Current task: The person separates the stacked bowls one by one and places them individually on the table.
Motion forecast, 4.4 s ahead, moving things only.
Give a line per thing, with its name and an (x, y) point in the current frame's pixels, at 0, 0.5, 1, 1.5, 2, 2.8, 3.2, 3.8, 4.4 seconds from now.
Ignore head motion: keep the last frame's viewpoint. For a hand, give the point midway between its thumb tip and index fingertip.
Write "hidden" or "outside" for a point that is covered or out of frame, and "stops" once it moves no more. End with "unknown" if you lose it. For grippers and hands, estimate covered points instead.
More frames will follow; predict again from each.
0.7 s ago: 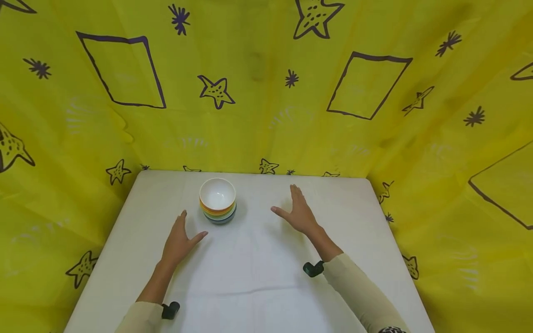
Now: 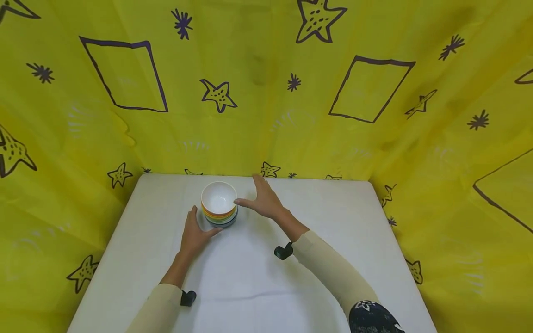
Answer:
white bowl: (219, 198) (219, 198) (217, 197) (217, 195) (218, 188) (242, 173) (251, 182) (251, 200) (250, 200)
left hand: (211, 218) (216, 215) (223, 213) (222, 210) (223, 207) stops
right hand: (249, 187) (227, 192) (223, 198) (222, 199) (223, 192) (245, 177) (255, 185) (255, 203) (256, 203)

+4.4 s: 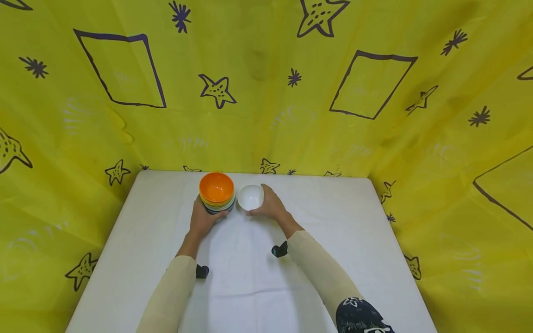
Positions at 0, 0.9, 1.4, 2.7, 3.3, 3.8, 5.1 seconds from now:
orange bowl: (217, 189) (217, 189) (217, 189) (214, 186) (216, 181) (230, 178) (282, 190)
right hand: (256, 200) (248, 187) (224, 183) (219, 190) (221, 185) (234, 181) (286, 192)

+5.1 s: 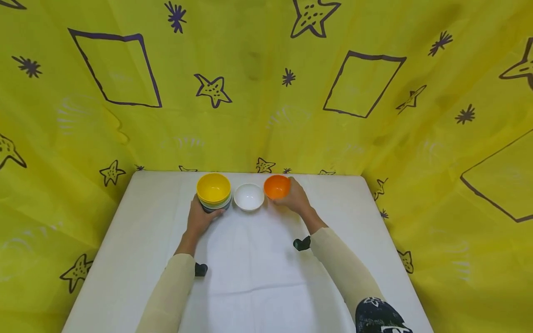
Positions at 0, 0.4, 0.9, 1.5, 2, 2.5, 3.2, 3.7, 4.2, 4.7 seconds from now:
right hand: (281, 191) (283, 196) (284, 198) (284, 192) (262, 176) (233, 171) (219, 182) (215, 191) (216, 189) (220, 183)

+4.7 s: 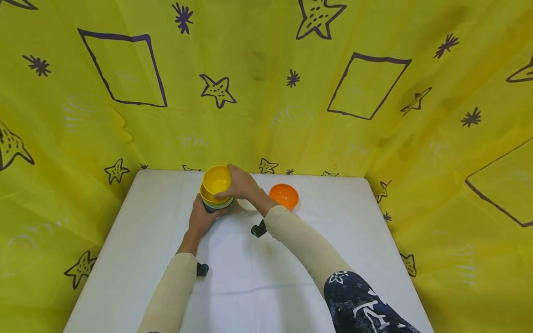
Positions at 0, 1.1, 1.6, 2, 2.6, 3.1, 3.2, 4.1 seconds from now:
yellow bowl: (217, 180) (269, 176) (296, 179) (309, 184) (312, 193) stops
right hand: (223, 183) (273, 179) (301, 181) (315, 186) (318, 195) stops

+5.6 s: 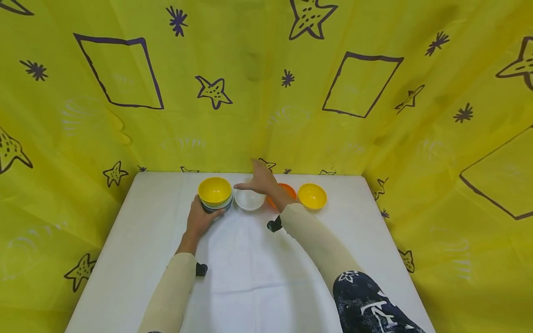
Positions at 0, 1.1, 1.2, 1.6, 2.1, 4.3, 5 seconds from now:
yellow bowl: (215, 191) (212, 190) (212, 190) (212, 190) (211, 190) (211, 224) (207, 239)
right hand: (247, 173) (221, 187) (220, 187) (218, 191) (220, 193) (217, 226) (212, 239)

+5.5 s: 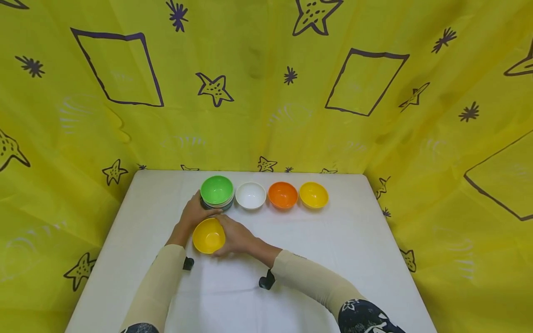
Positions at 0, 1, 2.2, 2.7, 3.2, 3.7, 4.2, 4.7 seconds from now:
green bowl: (217, 190) (217, 190) (212, 190) (211, 190) (210, 188) (219, 193) (234, 204) (248, 222)
right hand: (215, 236) (213, 218) (223, 192) (221, 193) (219, 191) (226, 194) (239, 206) (252, 225)

